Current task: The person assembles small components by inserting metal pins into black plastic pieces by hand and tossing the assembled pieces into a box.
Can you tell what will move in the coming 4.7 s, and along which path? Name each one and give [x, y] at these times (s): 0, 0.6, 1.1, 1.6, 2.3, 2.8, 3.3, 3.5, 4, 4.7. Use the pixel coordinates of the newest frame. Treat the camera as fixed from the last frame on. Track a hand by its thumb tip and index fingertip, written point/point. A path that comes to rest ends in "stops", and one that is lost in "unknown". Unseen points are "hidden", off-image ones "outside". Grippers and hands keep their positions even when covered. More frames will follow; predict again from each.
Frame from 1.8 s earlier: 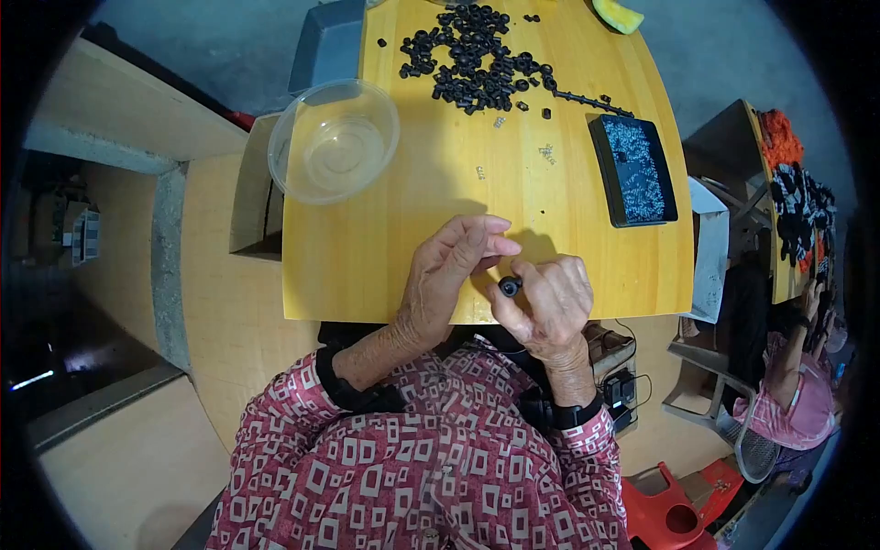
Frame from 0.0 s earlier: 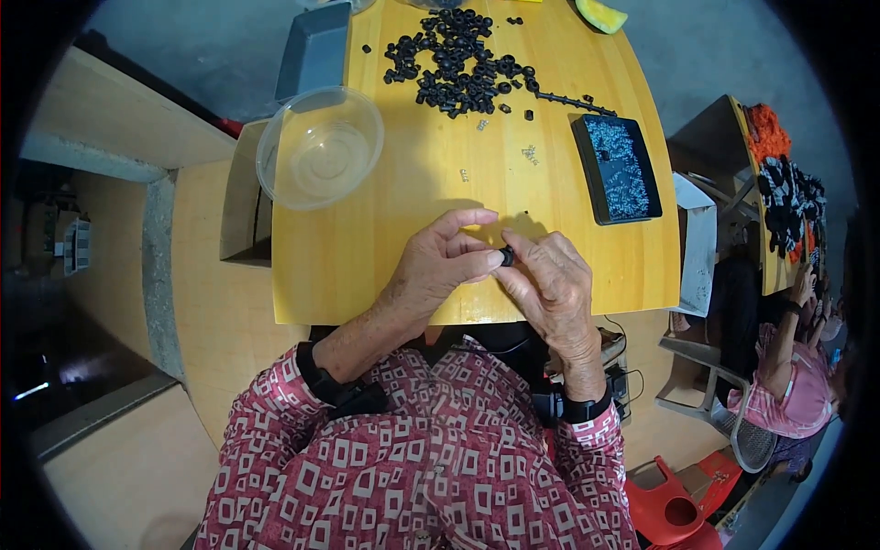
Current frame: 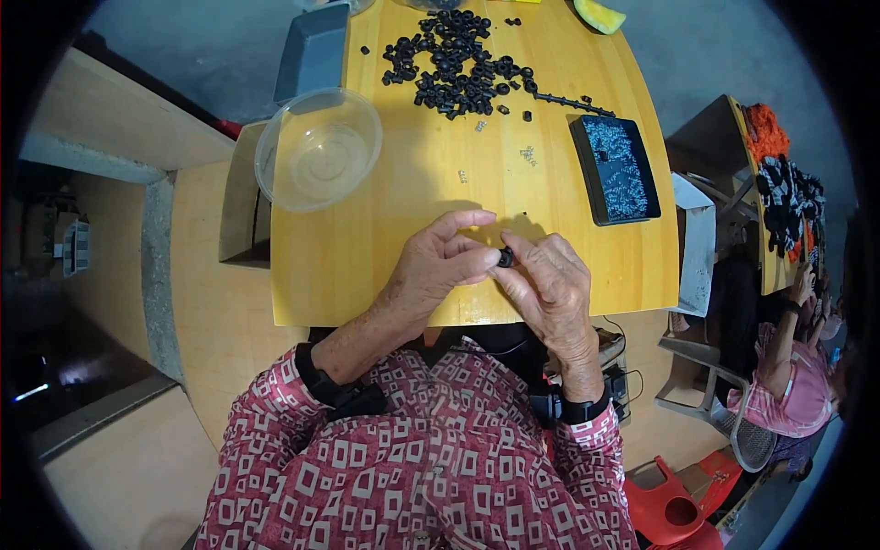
black plastic cord lock: [505, 257] [507, 255] [369, 178] hidden hidden hidden hidden hidden hidden hidden
left hand: [494, 257]/[492, 224] [490, 244]/[493, 226] [347, 193]/[351, 169] [218, 202]/[216, 190] [306, 236]/[290, 190] [303, 223]/[290, 183] [309, 229]/[289, 190] [312, 233]/[291, 197] [305, 224]/[286, 187] [305, 219]/[279, 180]
right hand: [496, 272]/[507, 235] [497, 266]/[513, 244] [500, 250]/[503, 219] [493, 255]/[488, 234] [474, 238]/[477, 225] [473, 233]/[479, 232] [483, 231]/[485, 223] [480, 232]/[482, 222] [448, 201]/[454, 200] [454, 195]/[457, 196]

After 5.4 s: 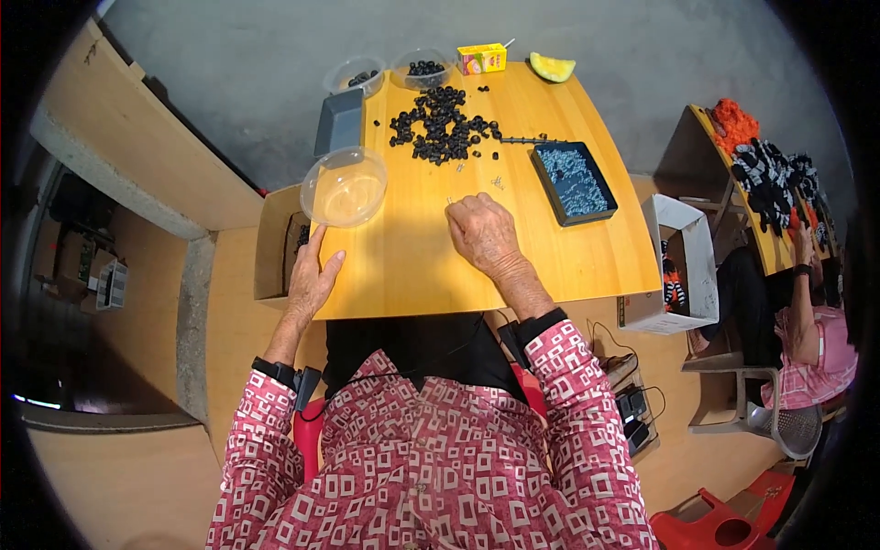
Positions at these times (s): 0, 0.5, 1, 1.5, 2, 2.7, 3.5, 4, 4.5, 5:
left hand: [342, 253]/[321, 222] [345, 254]/[325, 226] [344, 254]/[324, 222] [348, 260]/[328, 230] [348, 273]/[329, 239] [302, 250]/[299, 225] [414, 249]/[421, 235] [415, 245]/[421, 232] [406, 253]/[413, 238] [404, 257]/[409, 243]
right hand: [455, 220]/[462, 223] [459, 218]/[464, 219] [461, 211]/[462, 211] [467, 218]/[466, 212] [470, 222]/[467, 214] [474, 247]/[475, 227] [470, 206]/[479, 183] [467, 218]/[474, 201] [467, 213]/[476, 194] [472, 211]/[477, 212]

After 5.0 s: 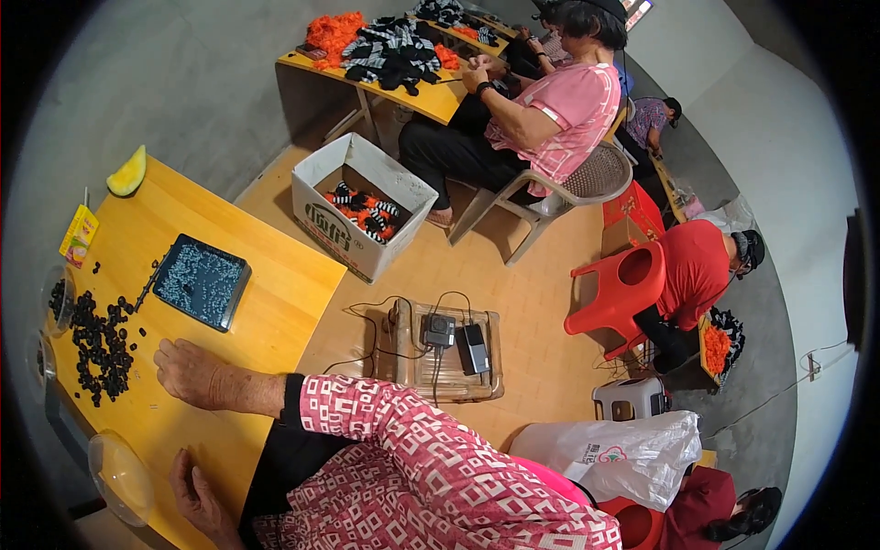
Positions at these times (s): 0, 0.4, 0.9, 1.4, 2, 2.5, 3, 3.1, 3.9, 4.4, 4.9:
left hand: [191, 469]/[182, 453] [191, 472]/[183, 455] [187, 463]/[182, 448] [189, 464]/[183, 449] [189, 465]/[185, 449] [199, 466]/[192, 453] [217, 484]/[206, 473] [221, 483]/[208, 471] stops
right hand: [176, 386]/[180, 380] [172, 382]/[177, 376] [180, 378]/[178, 371] [178, 380]/[175, 371] [182, 376]/[177, 365] [185, 353]/[179, 349] [186, 342]/[175, 336] [177, 319]/[167, 313] [159, 279]/[153, 274] [130, 310]/[123, 303] [138, 322]/[130, 313]

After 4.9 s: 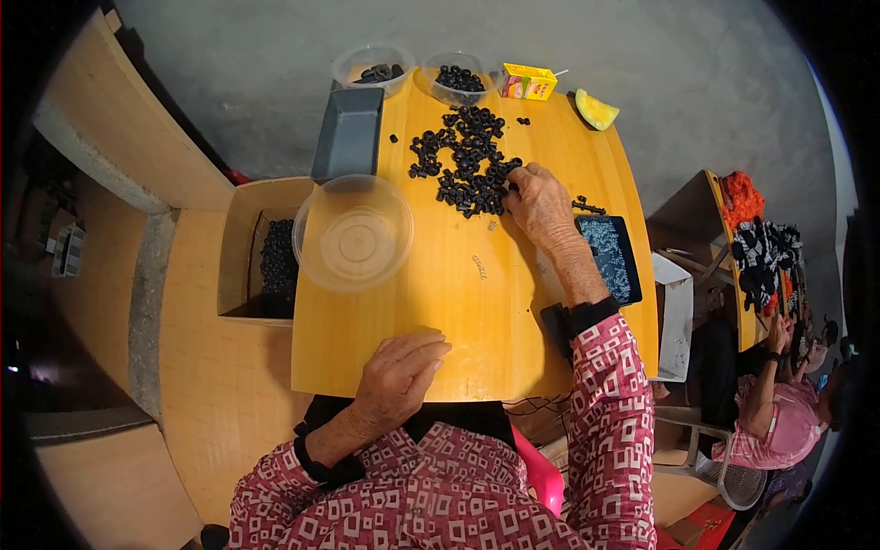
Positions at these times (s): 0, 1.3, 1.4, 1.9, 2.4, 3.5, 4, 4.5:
round black plastic housing: [513, 188] [475, 344] [472, 345] [472, 344] [457, 333] [453, 332] [465, 338] [466, 341]
small metal spring: [477, 261] [477, 261] [477, 261] [477, 261] [477, 261] [517, 253] [475, 341] [475, 346]
left hand: [435, 363]/[443, 347] [463, 338]/[474, 338] [462, 339]/[473, 339] [461, 345]/[464, 344] [452, 336]/[455, 325] [450, 337]/[451, 324] [456, 341]/[460, 329] [458, 343]/[462, 331]
right hand: [513, 197]/[514, 183] [478, 354]/[483, 334] [477, 356]/[482, 334] [477, 350]/[481, 337] [518, 299]/[527, 275] [519, 253]/[523, 253] [487, 347]/[486, 339] [483, 354]/[483, 336]

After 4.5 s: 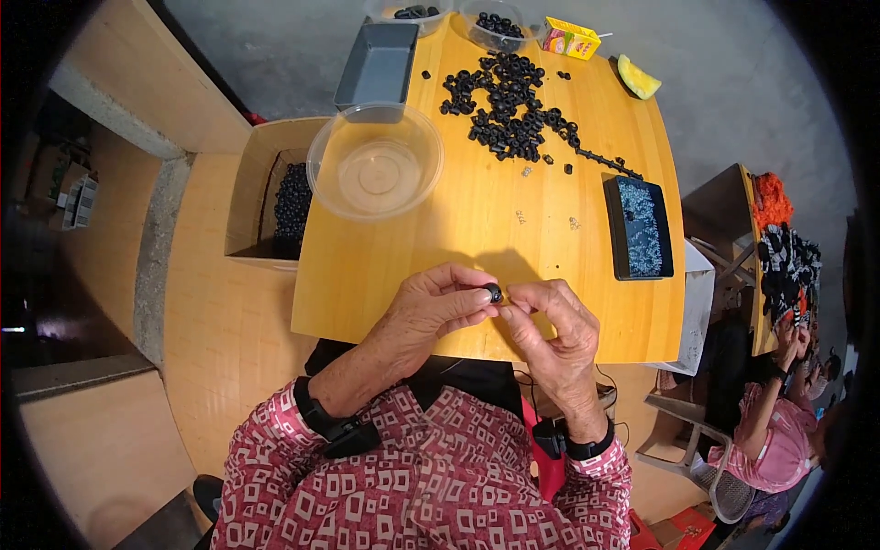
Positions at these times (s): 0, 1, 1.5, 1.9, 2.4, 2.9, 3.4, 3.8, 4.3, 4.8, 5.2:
round black plastic housing: [492, 293] [482, 290] [484, 282] [488, 292] [487, 298] [494, 305] [502, 314] [503, 318] [497, 321] stops
small black plastic plunger: hidden [548, 160] [532, 236] [499, 298] [498, 313] [511, 314] [520, 318] [519, 321] [507, 324] stops
left hand: [483, 295]/[488, 283] [473, 293]/[478, 281] [474, 285]/[484, 273] [477, 293]/[486, 280] [483, 303]/[488, 288] [486, 311]/[495, 294] [492, 316]/[503, 304] [495, 322]/[504, 308] [494, 328]/[502, 312] stops
right hand: [510, 310]/[513, 290] [553, 164]/[556, 158] [535, 240]/[532, 225] [502, 309]/[505, 292] [499, 322]/[504, 306] [510, 324]/[518, 305] [514, 325]/[524, 307] [514, 327]/[522, 311] [515, 337]/[517, 313] [512, 344]/[506, 315] [508, 335]/[510, 313]

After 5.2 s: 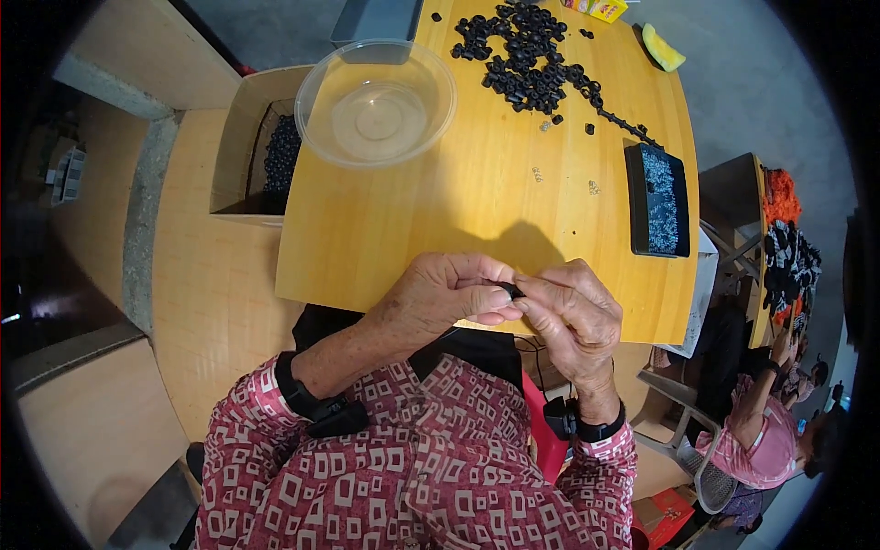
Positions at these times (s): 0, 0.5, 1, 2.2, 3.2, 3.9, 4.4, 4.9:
round black plastic housing: [506, 290] [504, 286] hidden [511, 280] hidden [497, 261] [498, 260] [511, 268]
small black plastic plunger: [517, 291] [510, 286] hidden [515, 277] hidden [500, 263] [499, 261] [512, 269]
left hand: [503, 292]/[513, 281] [504, 290]/[515, 282] [503, 286]/[511, 285] [498, 273]/[511, 284] [501, 267]/[509, 267] [492, 232]/[505, 225] [473, 218]/[506, 218] [491, 256]/[502, 238]
right hand: [519, 304]/[523, 280] [505, 306]/[513, 278] [500, 304]/[511, 268] [502, 290]/[522, 260] [491, 280]/[510, 246] [492, 268]/[512, 250] [491, 261]/[508, 248] [502, 268]/[525, 245]

